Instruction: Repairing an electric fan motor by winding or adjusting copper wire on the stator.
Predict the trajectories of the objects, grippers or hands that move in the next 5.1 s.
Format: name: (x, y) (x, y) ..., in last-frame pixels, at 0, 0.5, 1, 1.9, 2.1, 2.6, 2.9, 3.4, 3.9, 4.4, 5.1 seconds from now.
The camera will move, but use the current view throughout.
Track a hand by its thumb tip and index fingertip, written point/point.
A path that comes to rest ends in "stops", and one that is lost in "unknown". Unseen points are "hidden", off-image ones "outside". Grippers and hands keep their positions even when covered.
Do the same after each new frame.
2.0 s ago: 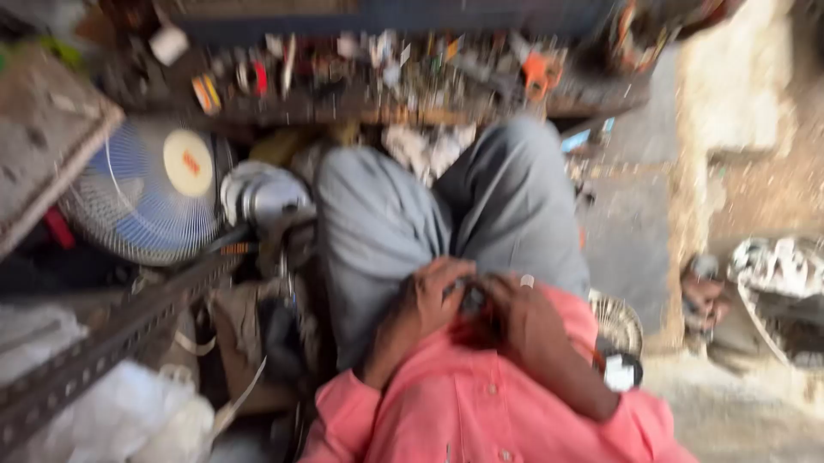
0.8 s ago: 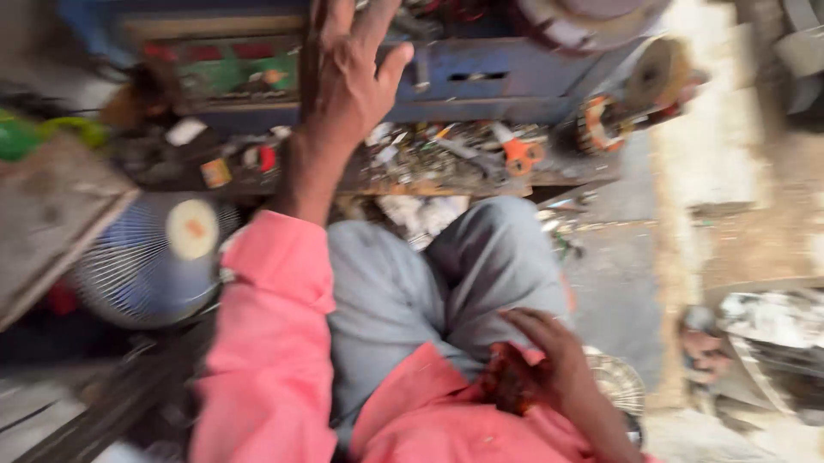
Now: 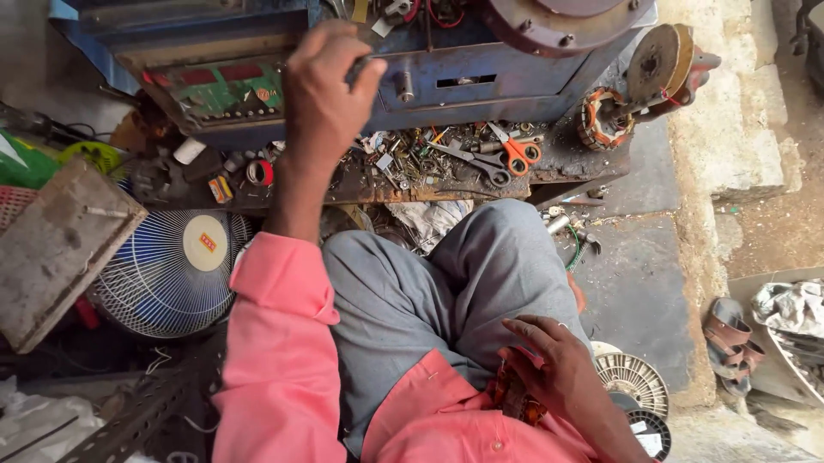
fan motor stator with copper windings: (520, 392) (519, 391) (508, 375) (518, 389) (520, 387) (514, 386) (510, 375) (538, 379) (540, 376) (536, 377) (535, 383)
left hand: (383, 65)/(362, 52) (366, 58)/(365, 43) (496, 326)/(495, 317) (502, 334)/(494, 318) (506, 334)/(497, 321) (504, 337)/(491, 329) (495, 339)/(496, 328) (533, 423)/(544, 357) (540, 417)/(546, 353) (534, 419)/(544, 354) (533, 423)/(543, 360)
right hand: (506, 354)/(508, 320) (509, 360)/(510, 328) (517, 338)/(514, 294) (517, 340)/(514, 308) (522, 339)/(517, 312) (523, 335)/(510, 325) (508, 338)/(511, 316) (600, 391)/(603, 388) (559, 404)/(565, 378) (555, 408)/(561, 386) (548, 412)/(557, 405)

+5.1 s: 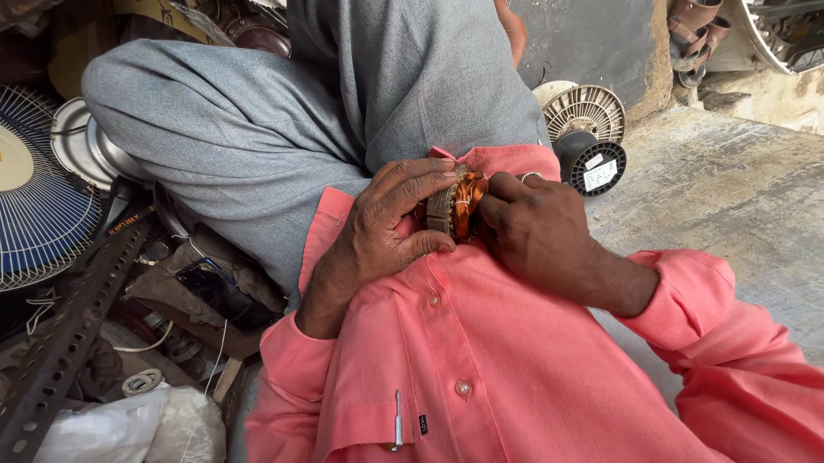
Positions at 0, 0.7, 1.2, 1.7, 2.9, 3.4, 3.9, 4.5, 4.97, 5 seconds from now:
fan motor stator with copper windings: (453, 206) (448, 204) (432, 205) (441, 197) (438, 193) (452, 149) (464, 145) (501, 96) (514, 101) (513, 100)
left hand: (455, 254)/(452, 176) (429, 253)/(411, 204) (440, 262)/(422, 215) (444, 251)/(427, 202) (438, 224)/(423, 196) (465, 179)/(430, 109) (474, 205)/(456, 155) (455, 141)/(449, 140) (475, 154)/(474, 148) (475, 155)/(475, 149)
right hand: (478, 230)/(486, 219) (479, 228)/(487, 216) (465, 232)/(462, 215) (480, 226)/(472, 202) (474, 222)/(470, 210) (476, 176)/(467, 160) (503, 152)/(498, 142) (522, 149)/(553, 78) (536, 155)/(575, 96) (535, 158)/(572, 101)

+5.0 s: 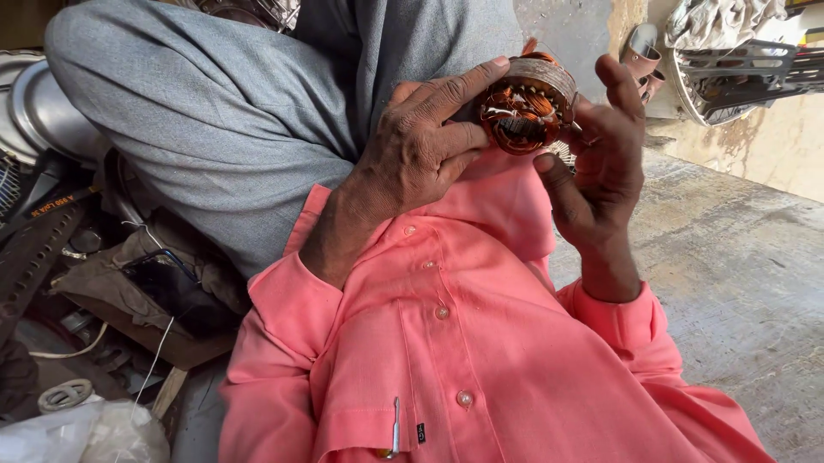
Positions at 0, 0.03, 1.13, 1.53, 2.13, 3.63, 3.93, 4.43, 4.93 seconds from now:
fan motor stator with copper windings: (525, 103) (525, 102) (524, 93) (521, 91) (485, 62) (472, 97) (477, 128) (388, 143) (385, 145)
left hand: (478, 152)/(480, 146) (478, 153)/(481, 147) (493, 134)/(474, 132) (496, 131)/(475, 131) (465, 125)/(444, 118) (438, 106)/(431, 56) (428, 121)/(462, 66) (388, 144)/(396, 99) (388, 153)/(390, 126)
right hand: (542, 156)/(586, 102) (542, 159)/(584, 107) (520, 145)/(506, 130) (512, 144)/(503, 124) (477, 123)/(474, 104) (492, 157)/(475, 148) (476, 185)/(530, 105) (517, 261)/(539, 198) (540, 230)/(569, 210)

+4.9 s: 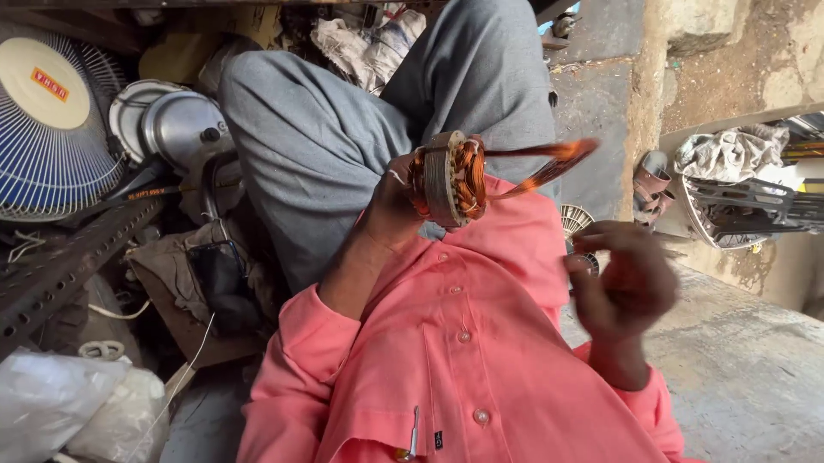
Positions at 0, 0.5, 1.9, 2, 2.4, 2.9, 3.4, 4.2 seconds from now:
fan motor stator with copper windings: (449, 179) (451, 180) (444, 202) (445, 202) (439, 192) (436, 172) (442, 180) (447, 166)
left hand: (451, 184)/(456, 166) (455, 192)/(465, 155) (415, 188)/(457, 165) (413, 191)/(455, 166) (413, 200)/(455, 171) (425, 187)/(462, 177) (437, 199)/(456, 191) (451, 182)/(460, 171)
right hand: (568, 257)/(594, 243) (513, 227)/(517, 200) (616, 181)/(600, 138) (546, 179)/(543, 127) (541, 190)/(530, 192) (580, 216)/(550, 202) (599, 184)/(582, 190) (590, 182)/(603, 159)

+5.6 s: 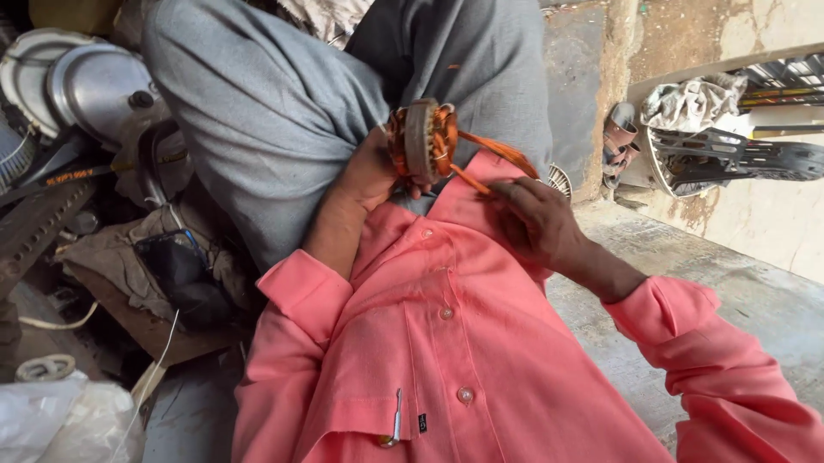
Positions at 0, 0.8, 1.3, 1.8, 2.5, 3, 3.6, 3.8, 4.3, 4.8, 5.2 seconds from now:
fan motor stator with copper windings: (422, 141) (426, 159) (415, 168) (409, 157) (397, 250) (292, 315) (319, 289) (327, 274) (325, 287) (332, 260) (328, 274)
left hand: (423, 153)/(432, 152) (426, 161)/(432, 152) (416, 168)/(429, 145) (414, 175)/(427, 128) (390, 271)/(407, 205) (219, 270)/(222, 236) (295, 255)/(297, 240) (297, 250)/(299, 234) (312, 270)/(292, 222) (309, 236)/(309, 200) (322, 244)/(315, 212)
right hand: (497, 210)/(490, 185) (514, 158)/(516, 139) (517, 158)/(521, 146) (549, 166)/(542, 128) (601, 208)/(585, 200) (320, 311)/(282, 288) (359, 238)/(333, 245) (361, 234)/(349, 256) (357, 215)/(359, 254) (356, 190)/(355, 237) (356, 199)/(348, 228)

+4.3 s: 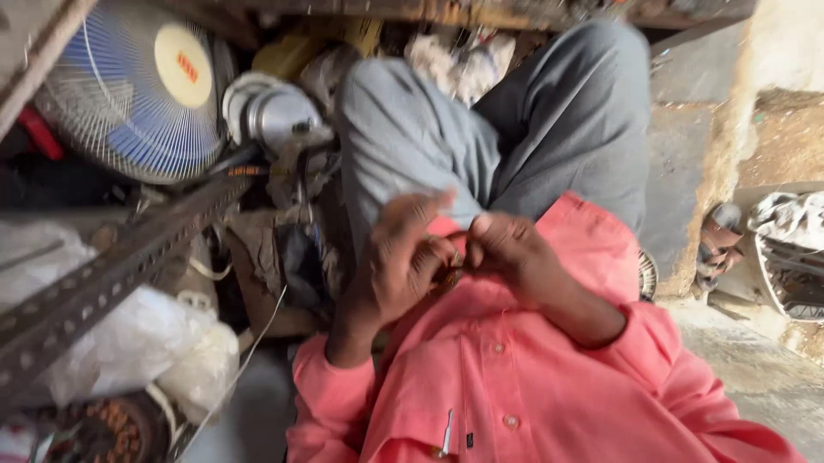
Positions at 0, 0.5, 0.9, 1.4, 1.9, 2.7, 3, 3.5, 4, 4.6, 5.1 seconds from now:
fan motor stator with copper windings: (451, 268) (461, 248) (457, 257) (449, 272) (467, 252) (460, 254) (450, 231) (458, 243) (454, 244) (435, 258) (420, 255)
short white tie thread: hidden hidden hidden hidden hidden outside (464, 69) (469, 207) (458, 211) (450, 221) (447, 221)
left hand: (456, 244)/(452, 203) (453, 221)/(466, 191) (471, 225)/(475, 198) (455, 216)/(457, 207) (452, 236)/(462, 223) (457, 243)/(459, 233) (438, 225)/(442, 208) (452, 217)/(455, 208) (447, 214)/(450, 205) (436, 208)/(433, 168) (396, 187)/(408, 163)
right hand: (486, 219)/(475, 254) (492, 199)/(479, 237) (490, 206)/(474, 229) (493, 196)/(472, 193) outside outside (482, 65)/(476, 66) (482, 198)/(482, 200) (477, 213)/(463, 225) (464, 229)/(453, 235) (464, 228)/(455, 236)

